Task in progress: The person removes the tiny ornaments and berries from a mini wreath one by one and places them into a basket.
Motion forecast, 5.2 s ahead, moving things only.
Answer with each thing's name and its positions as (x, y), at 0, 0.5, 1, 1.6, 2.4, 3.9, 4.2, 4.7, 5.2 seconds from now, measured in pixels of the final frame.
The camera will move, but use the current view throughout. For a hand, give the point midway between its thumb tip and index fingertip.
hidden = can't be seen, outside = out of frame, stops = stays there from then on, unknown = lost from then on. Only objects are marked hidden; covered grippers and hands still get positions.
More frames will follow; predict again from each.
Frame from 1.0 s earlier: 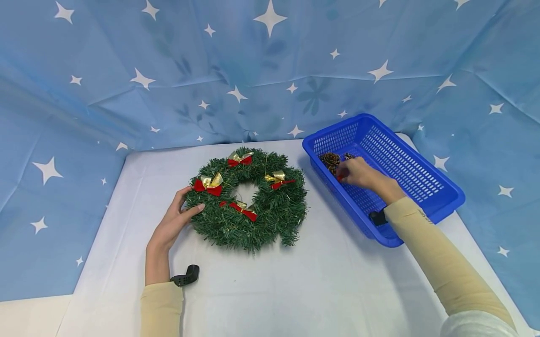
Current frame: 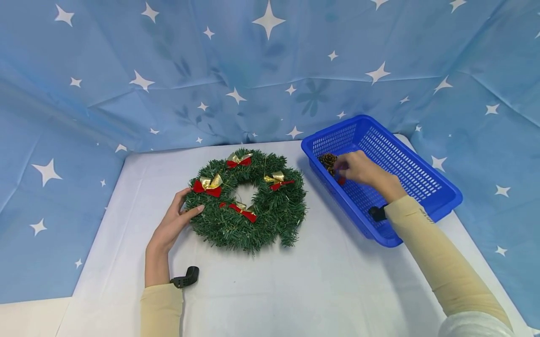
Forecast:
right hand: (341, 171) (339, 166) (331, 163) (313, 164) (280, 173) (230, 199) (226, 202) (223, 206) (223, 207)

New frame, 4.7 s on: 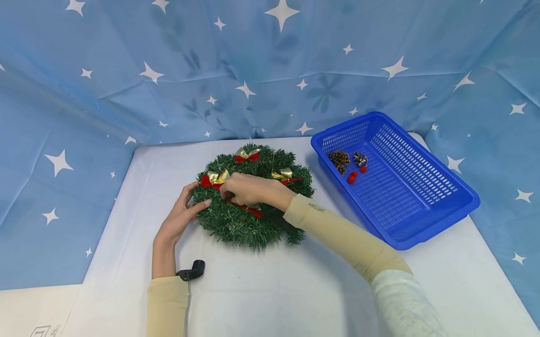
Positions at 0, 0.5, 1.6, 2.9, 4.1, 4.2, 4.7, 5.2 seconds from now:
small red berry ornament: hidden hidden (231, 194) (243, 184) (259, 179) (261, 178) (269, 174) (276, 171)
right hand: (230, 202) (230, 203) (233, 198) (247, 188) (261, 184) (263, 184) (270, 179) (277, 175)

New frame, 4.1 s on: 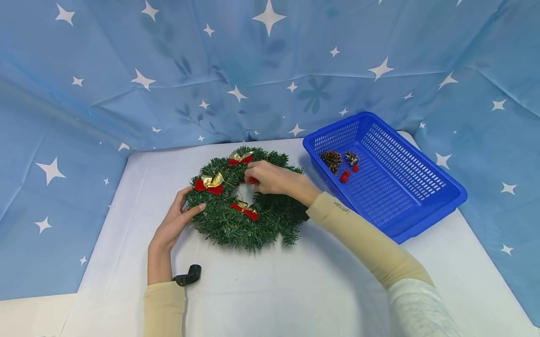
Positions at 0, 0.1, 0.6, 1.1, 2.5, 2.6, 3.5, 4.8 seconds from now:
small red berry ornament: (252, 181) (254, 180) (262, 175) (269, 172) (305, 156) (307, 155) (328, 153) (344, 165)
right hand: (255, 186) (256, 185) (264, 180) (270, 176) (304, 161) (307, 160) (329, 157) (345, 169)

